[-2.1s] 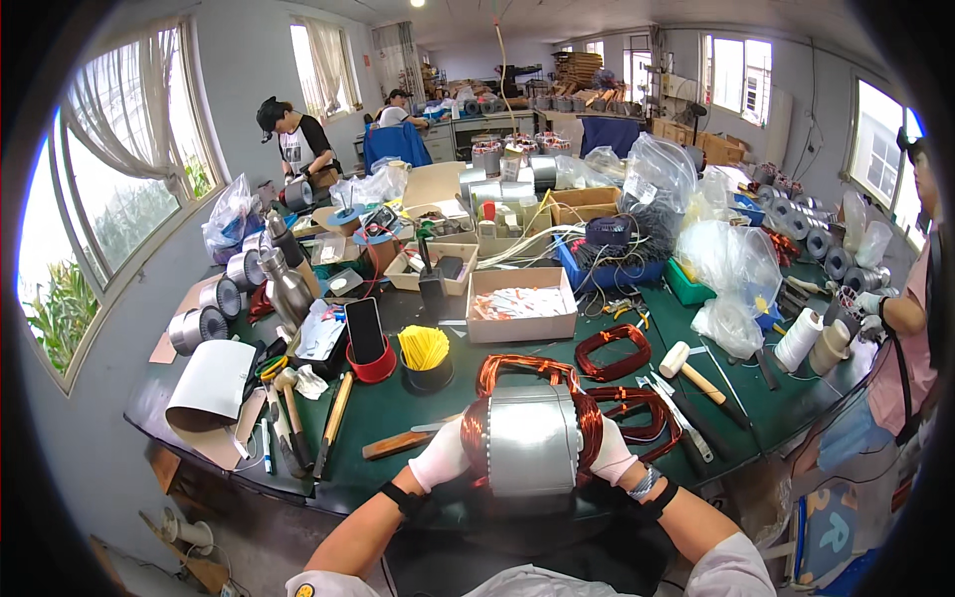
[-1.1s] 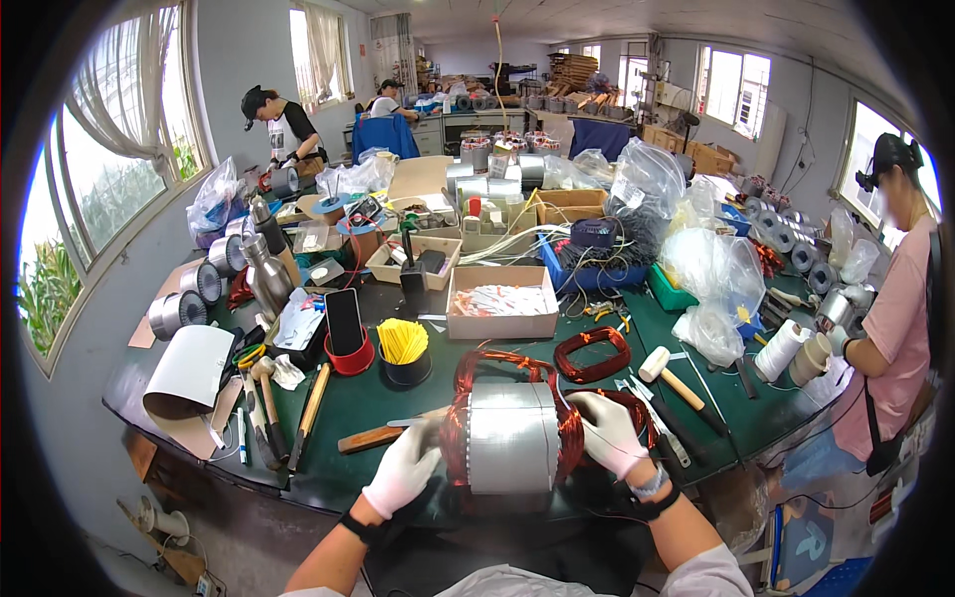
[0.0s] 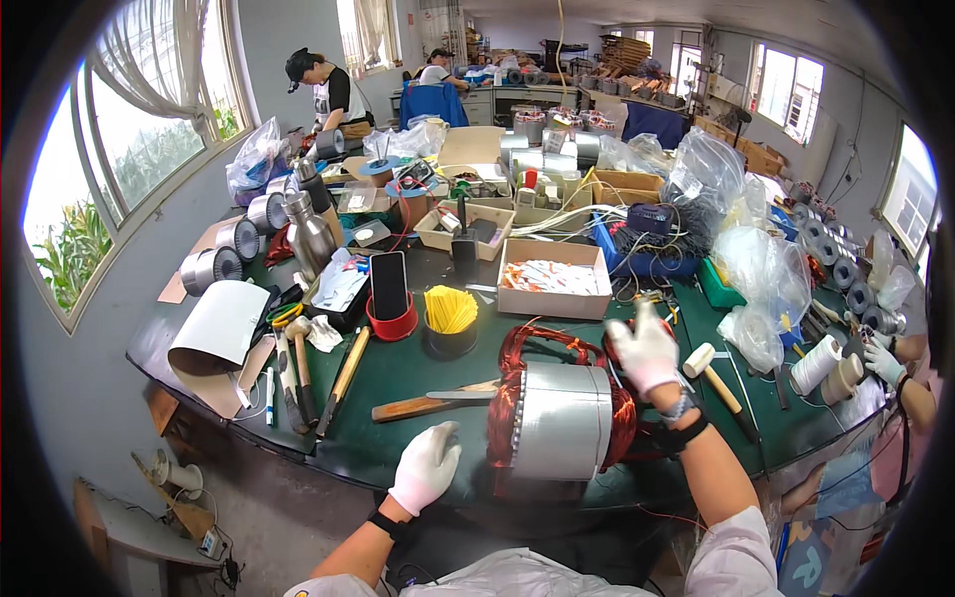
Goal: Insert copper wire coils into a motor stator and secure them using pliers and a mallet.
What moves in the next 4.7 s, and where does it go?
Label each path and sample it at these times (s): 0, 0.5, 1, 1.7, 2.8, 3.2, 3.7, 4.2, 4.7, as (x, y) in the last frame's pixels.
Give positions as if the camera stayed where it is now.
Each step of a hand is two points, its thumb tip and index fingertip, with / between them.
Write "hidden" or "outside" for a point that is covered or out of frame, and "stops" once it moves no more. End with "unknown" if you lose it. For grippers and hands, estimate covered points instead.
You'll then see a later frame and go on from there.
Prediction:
steel motor stator with copper windings: (563, 421) (557, 420) (556, 420) (549, 420) (550, 418) (545, 419) (542, 424) stops
left hand: (454, 448)/(455, 429) (476, 428)/(476, 420) (493, 421)/(501, 413) (486, 419)/(494, 403) (479, 469)/(469, 459) (535, 507)/(534, 479) stops
right hand: (615, 319)/(639, 303) (631, 428)/(625, 429) (610, 430)/(606, 434) (604, 435)/(601, 429) (600, 445)/(604, 444) (659, 455)/(663, 458) (657, 462)/(661, 466) unknown

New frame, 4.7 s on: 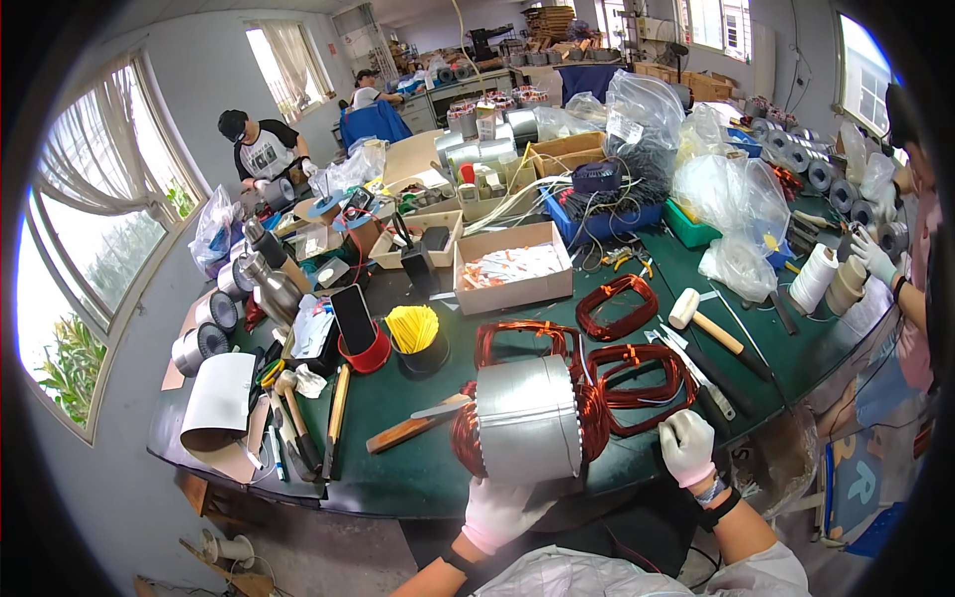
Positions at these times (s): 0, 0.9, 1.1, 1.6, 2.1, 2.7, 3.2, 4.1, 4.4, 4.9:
steel motor stator with copper windings: (528, 419) (515, 426) (496, 429) (449, 437) (396, 451) (453, 425) (449, 432) (433, 443) (429, 448) (424, 461)
flat metal blade with taped grip: (700, 378) (700, 378) (700, 378) (700, 378) (700, 378) (700, 378) (700, 378) (703, 374) (650, 386) (598, 410)
left hand: (548, 501)/(538, 469) (514, 510)/(513, 488) (441, 486)/(441, 483) (431, 486)/(425, 474) (400, 511)/(396, 495) (424, 474)/(426, 468) (405, 462)/(389, 438) (345, 434)/(353, 413) (385, 446)/(382, 418) (393, 459)/(402, 437)
right hand: (663, 425)/(668, 429) (661, 427)/(667, 430) (658, 432)/(664, 430) (724, 385)/(724, 377) (712, 398)/(716, 385) (587, 509)/(577, 507) (710, 397)/(709, 390) (719, 396)/(723, 389) (694, 407)/(681, 391) (639, 415)/(633, 412)

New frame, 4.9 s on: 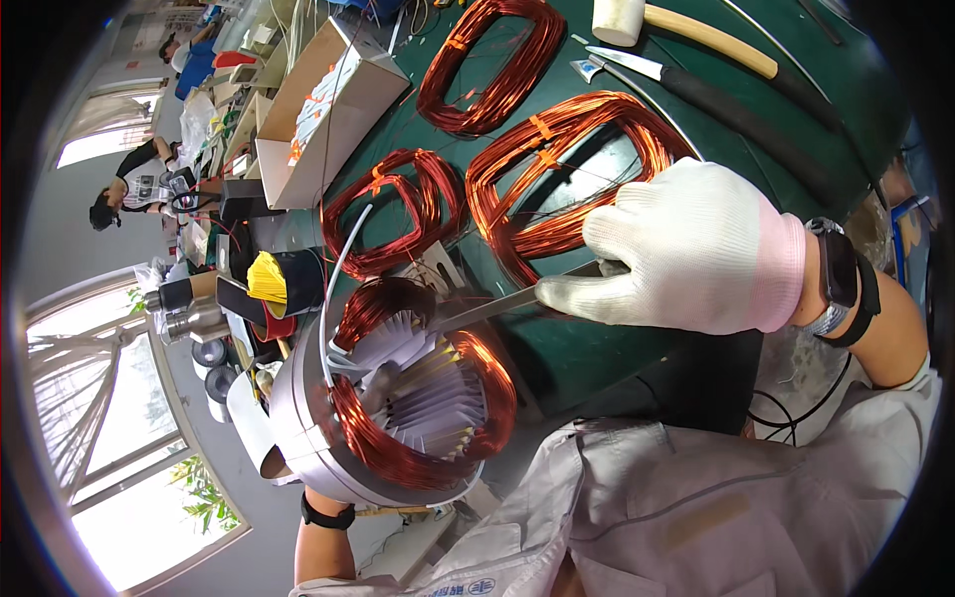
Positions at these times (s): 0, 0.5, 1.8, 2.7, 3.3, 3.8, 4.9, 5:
steel motor stator with copper windings: (391, 391) (401, 429) (397, 359) (468, 334) (405, 348) (393, 382) (400, 406) (400, 407)
flat metal blade with taped grip: (507, 303) (486, 298) (481, 333) (600, 30) (674, 115) (697, 122) stops
black-handled metal pressing rod: (686, 145) (686, 145) (686, 145) (686, 145) (686, 145) (615, 296) (545, 303) (530, 307)
left hand: (361, 414)/(354, 385) (384, 430)/(372, 407) (390, 430)/(378, 414) (409, 413)/(403, 406) (340, 417)/(325, 398) (228, 428)/(211, 384) (255, 413)/(210, 394) (255, 413)/(211, 394)
right hand: (596, 280)/(580, 280) (567, 299)/(629, 254) (591, 321)/(576, 320) (679, 57)/(653, 27) (722, 225)/(712, 164) (705, 303)/(642, 268) (648, 301)/(611, 282) (634, 309)/(597, 285)

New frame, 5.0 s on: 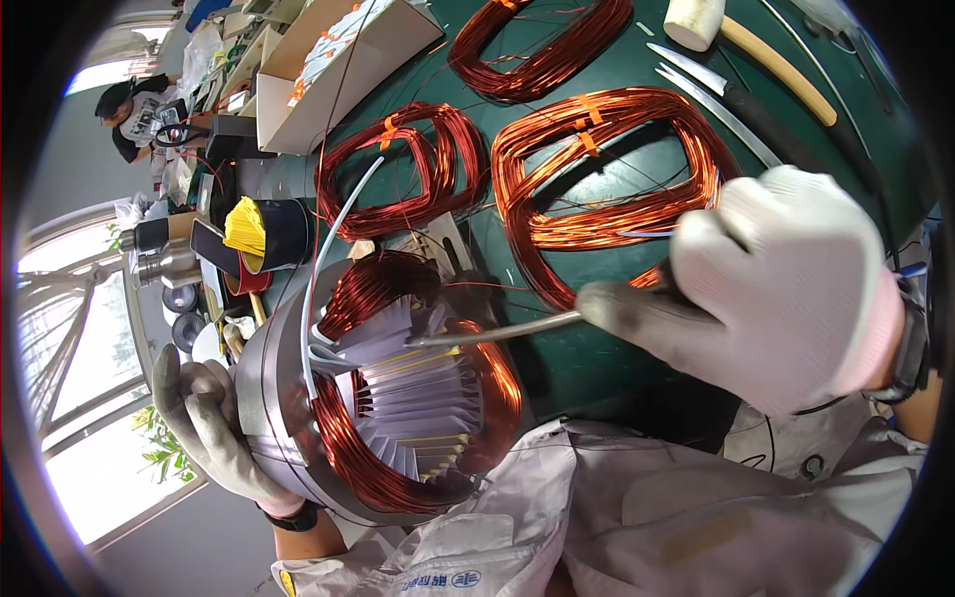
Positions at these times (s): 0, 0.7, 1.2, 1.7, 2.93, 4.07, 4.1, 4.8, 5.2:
steel motor stator with copper windings: (376, 388) (366, 383) (376, 374) (376, 377) (378, 382) (381, 376) (385, 376) (452, 325) (471, 319)
black-handled metal pressing rod: (567, 318) (411, 359) (468, 332) (532, 311) (614, 315) (569, 302) (574, 302) hidden hidden
left hand: (216, 382)/(170, 356) (180, 397)/(171, 350) (198, 393)/(197, 350) (194, 395)/(196, 354) (196, 404)/(193, 364) (200, 411)/(194, 369) (203, 412)/(197, 369) (438, 465)/(392, 422) (454, 469)/(408, 412)
right hand: (668, 333)/(638, 302) (539, 373)/(483, 324) (571, 314)/(551, 288) (616, 291)/(615, 269) (685, 283)/(683, 283) (640, 295)/(623, 267) (648, 291)/(633, 263) (721, 266)/(705, 208) (712, 230)/(701, 173)

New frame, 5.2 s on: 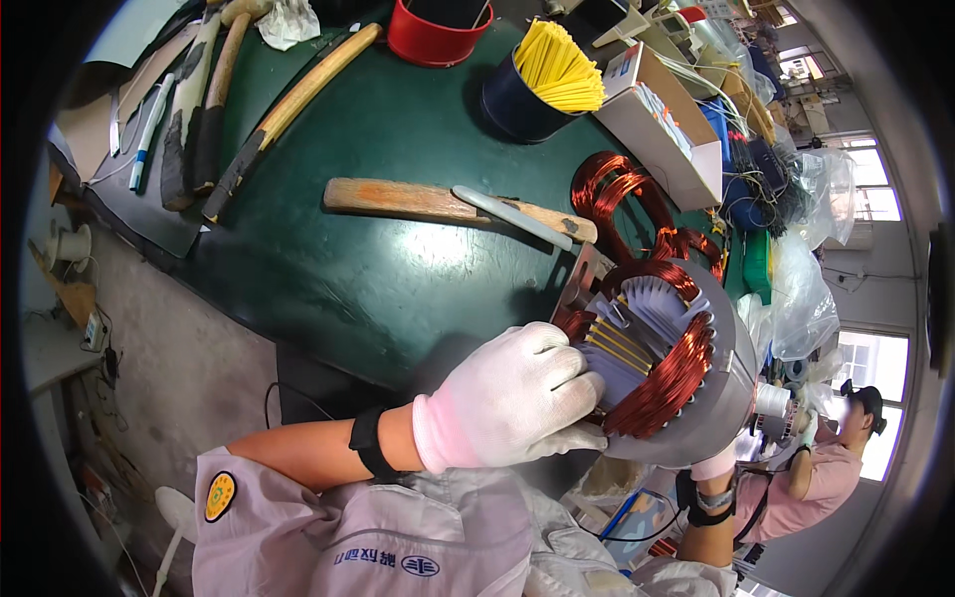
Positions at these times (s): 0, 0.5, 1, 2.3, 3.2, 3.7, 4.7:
black-handled metal pressing rod: hidden (731, 393) (717, 421) (717, 421) (717, 421) (717, 421) hidden
left hand: (583, 454)/(592, 389) (538, 138)/(545, 111) (559, 89)/(539, 80) (570, 96)/(562, 88) (555, 102)/(553, 93) (563, 109)/(557, 100) (563, 109)/(561, 103)
right hand: (685, 395)/(696, 375) (687, 410)/(709, 387) (686, 440)/(708, 422) (380, 582)/(368, 555) (408, 553)/(396, 532) outside (256, 543)/(242, 526)

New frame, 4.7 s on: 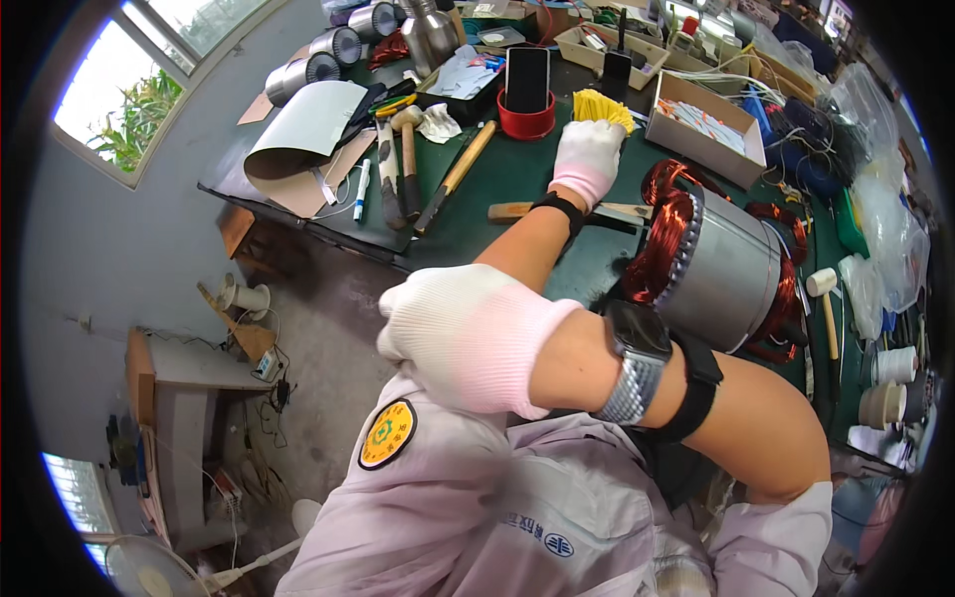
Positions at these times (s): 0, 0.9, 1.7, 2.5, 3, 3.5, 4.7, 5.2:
steel motor stator with copper windings: (712, 269) (712, 269) (712, 269) (772, 332) (737, 313) (680, 281) (705, 288) (729, 297)
black-handled metal pressing rod: hidden hidden hidden hidden hidden (777, 318) (847, 353) hidden
yellow slot wedge strip: hidden (605, 91) (631, 329) (665, 239) (662, 242) hidden hidden (668, 243)
left hand: (620, 143)/(617, 139) (594, 100)/(599, 89) (596, 329)/(604, 327) (639, 245)/(640, 232) (646, 241)/(638, 233) (625, 234)/(618, 230) (596, 226)/(606, 206) (595, 237)/(590, 228)
right hand: (421, 353)/(416, 347) (780, 382)/(782, 347) (753, 396)/(745, 382) (798, 361)/(805, 337) (788, 336)/(789, 332) (769, 328)/(786, 339) (853, 383)/(857, 383) (811, 249)/(797, 242)

